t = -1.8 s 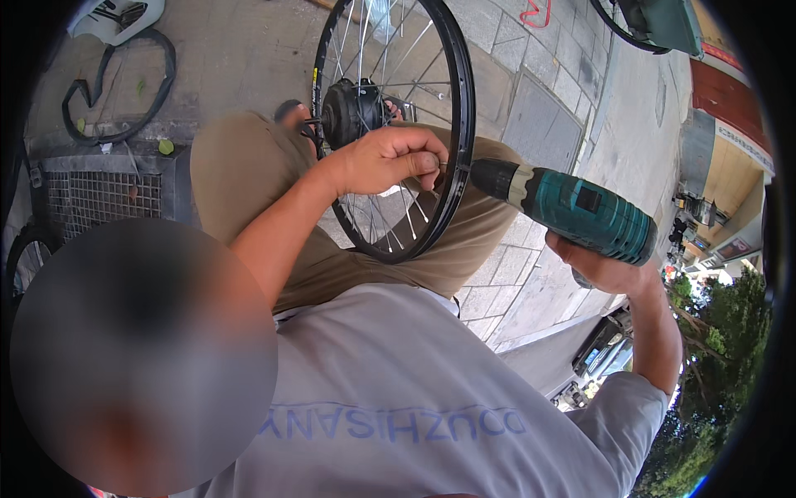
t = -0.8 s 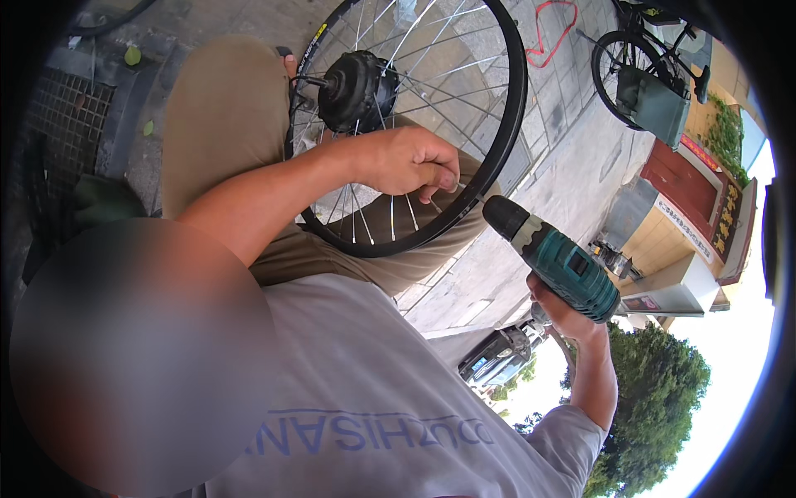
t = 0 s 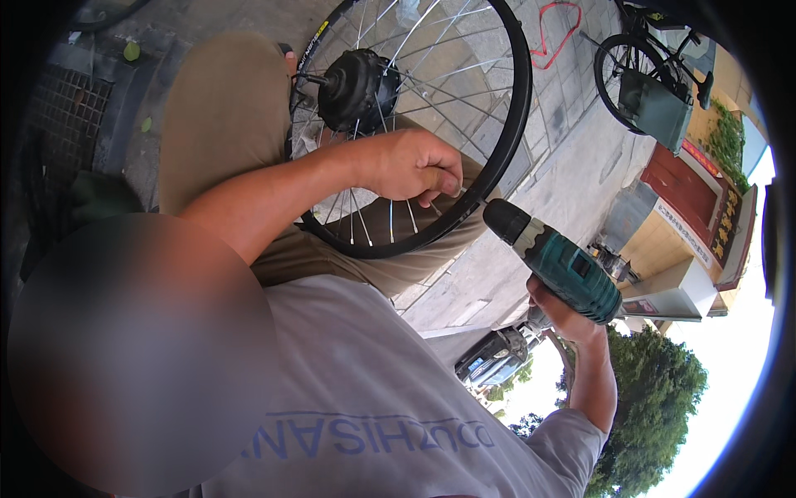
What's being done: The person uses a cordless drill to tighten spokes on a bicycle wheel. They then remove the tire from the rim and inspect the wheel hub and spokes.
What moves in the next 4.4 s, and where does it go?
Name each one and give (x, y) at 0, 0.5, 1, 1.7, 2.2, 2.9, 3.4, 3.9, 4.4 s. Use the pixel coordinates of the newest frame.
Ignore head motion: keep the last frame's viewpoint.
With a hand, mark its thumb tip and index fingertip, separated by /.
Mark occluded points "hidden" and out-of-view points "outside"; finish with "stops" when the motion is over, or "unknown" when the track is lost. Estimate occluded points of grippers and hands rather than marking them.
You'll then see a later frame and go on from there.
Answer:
black spoked bicycle wheel with hub motor: (394, 105) (393, 104) (392, 108) (396, 108) (391, 109) (320, 91) (310, 75) (272, 45) (299, 37)
teal and black cordless drill: (560, 264) (561, 261) (562, 254) (562, 274) (453, 231) (370, 193) (384, 207) (402, 225) (402, 225)
left hand: (448, 185)/(446, 191) (451, 184)/(446, 192) (454, 184)/(463, 189) (442, 187)/(466, 171) (393, 161)/(406, 138) (307, 113)/(309, 91) (291, 86)/(295, 64) (239, 27)/(235, 5) (268, 15)/outside
right hand: (530, 289)/(531, 277) (531, 289)/(533, 275) (539, 272)/(538, 251) (539, 275)/(549, 262) (434, 217)/(436, 212) (347, 191)/(354, 187) (442, 105)/(442, 88) (246, 121)/(247, 135) (267, 125)/(255, 134)

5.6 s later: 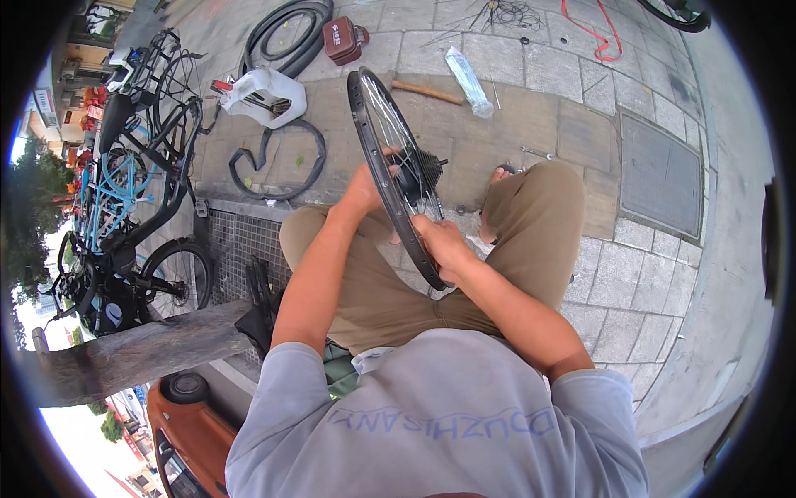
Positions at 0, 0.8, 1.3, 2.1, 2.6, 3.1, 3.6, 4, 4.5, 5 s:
black spoked bicycle wheel with hub motor: (403, 177) (406, 176) (404, 177) (404, 174) (419, 173) stops
left hand: (395, 171)/(396, 152) (395, 170)/(392, 152) (397, 167)/(378, 137) (392, 161)/(384, 138) (399, 161)/(389, 156) (399, 161)/(390, 156) (397, 165)/(392, 159) (396, 163)/(393, 153) stops
right hand: (412, 221)/(404, 240) (442, 147)/(452, 146) (426, 127)/(439, 124) (446, 150)/(453, 148) (451, 165)/(454, 164) (457, 171)/(460, 164) (458, 173)/(459, 170) stops

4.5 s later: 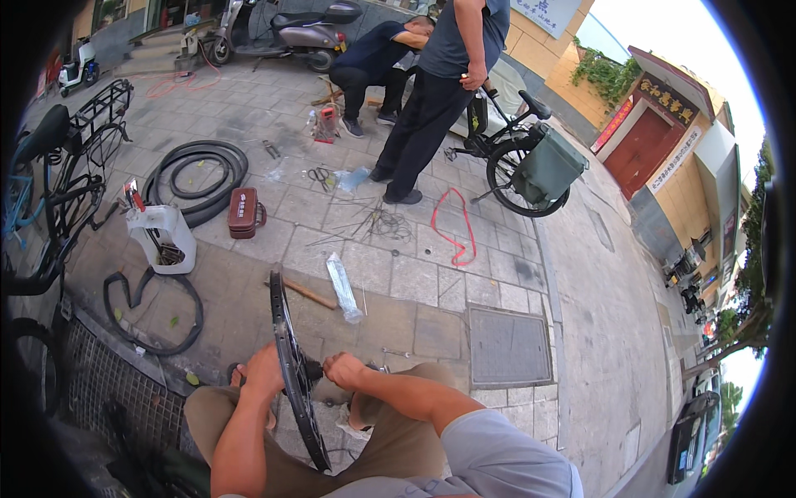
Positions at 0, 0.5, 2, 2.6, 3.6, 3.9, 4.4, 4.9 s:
black spoked bicycle wheel with hub motor: (300, 371) (302, 372) (308, 373) (316, 373) (312, 376) (312, 378) (304, 379) (286, 313)
left hand: (290, 362)/(285, 346) (294, 367)/(288, 348) (297, 361)/(291, 356) (266, 359)/(268, 349) (280, 368)/(279, 383) (290, 356)/(284, 382) (286, 360)/(288, 377) (276, 344)/(244, 314)
right hand: (334, 375)/(333, 372) (329, 374)/(332, 372) (334, 374)/(338, 373) (345, 376)/(348, 373) (341, 364)/(349, 382) (336, 368)/(340, 382) (332, 369)/(339, 376) (324, 306)/(324, 318)

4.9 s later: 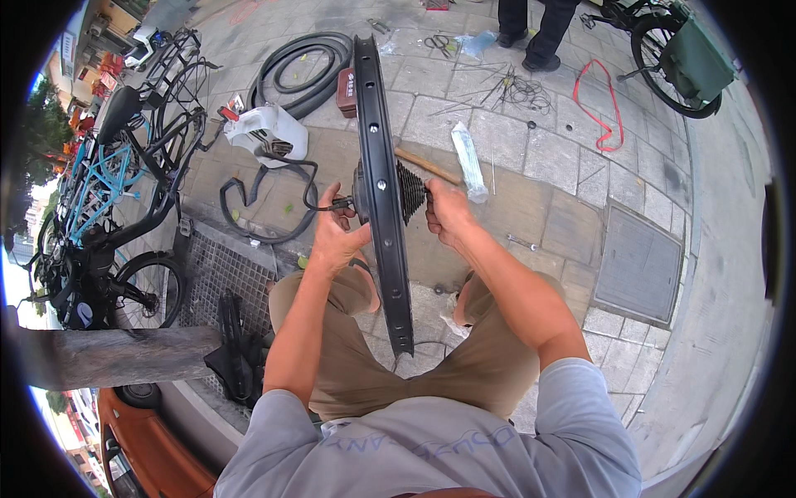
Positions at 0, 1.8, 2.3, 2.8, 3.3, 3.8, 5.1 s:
black spoked bicycle wheel with hub motor: (384, 193) (368, 206) (372, 209) (397, 195) (391, 195) stops
left hand: (370, 228)/(342, 197) (362, 231)/(329, 221) (290, 200)/(321, 219) (287, 189)/(323, 211) (292, 191)/(323, 212) (294, 190)/(321, 212) (302, 187)/(326, 210)
right hand: (430, 183)/(429, 198) (417, 165)/(425, 183) (411, 176)/(414, 191) (423, 177)/(422, 192) stops

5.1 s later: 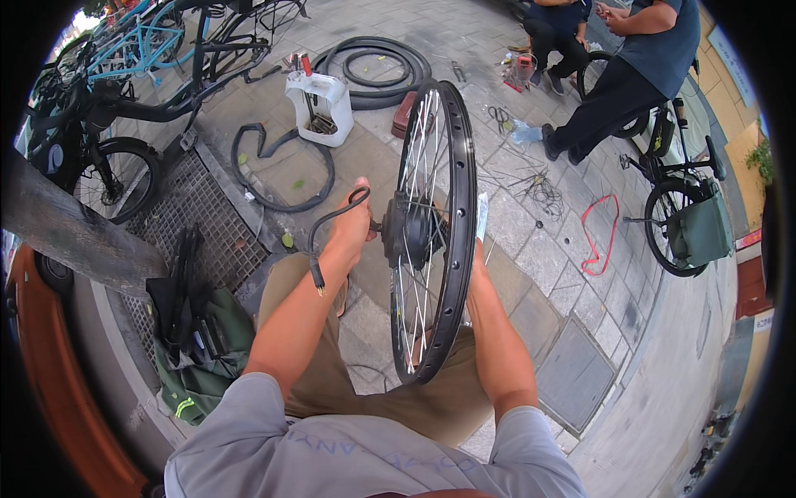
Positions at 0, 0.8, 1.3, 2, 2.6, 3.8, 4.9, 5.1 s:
black spoked bicycle wheel with hub motor: (427, 232) (426, 233) (426, 233) (432, 270) (438, 260) (447, 242) stops
left hand: (361, 177)/(368, 209) (363, 179)/(370, 209) (367, 181)/(376, 206) (392, 248)/(389, 260) (402, 319)/(408, 299) (397, 245)/(396, 234) (392, 239)/(396, 230) (378, 244)/(376, 232)
right hand: (458, 226)/(456, 240) (458, 228)/(455, 242) (458, 228)/(456, 240) (462, 254)/(460, 268) (479, 202)/(495, 193) (492, 199)/(510, 193) (492, 202)/(507, 197) (500, 206)/(515, 204)

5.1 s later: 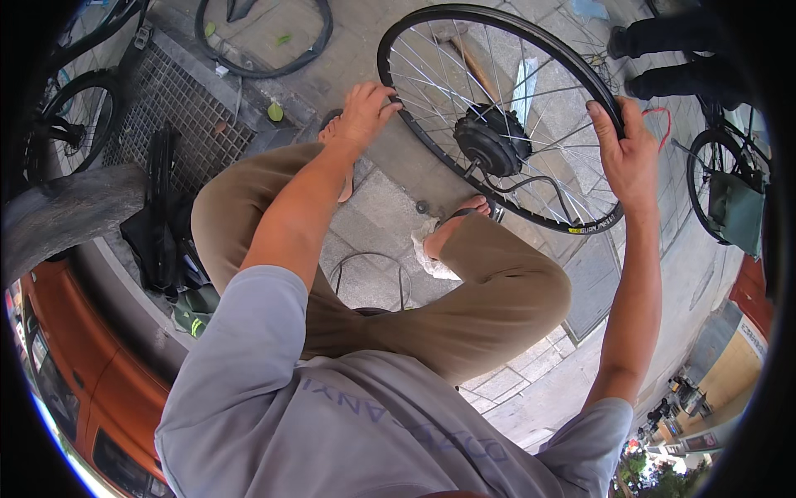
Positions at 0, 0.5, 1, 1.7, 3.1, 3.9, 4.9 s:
black spoked bicycle wheel with hub motor: (499, 128) (501, 126) (500, 127) (508, 119) (488, 134) (490, 153) (498, 137)
left hand: (394, 109)/(391, 93) (415, 103)/(416, 102) (421, 95)/(423, 94) (335, 50)/(331, 28) (345, 112)/(346, 98) (390, 89)/(395, 35) (497, 124)/(499, 101)
right hand: (593, 108)/(608, 109) (593, 109)/(607, 105) (600, 108)/(612, 104) (585, 37)/(600, 45) (548, 32)/(566, 47) (562, 77)/(572, 99) (432, 173)/(417, 172)

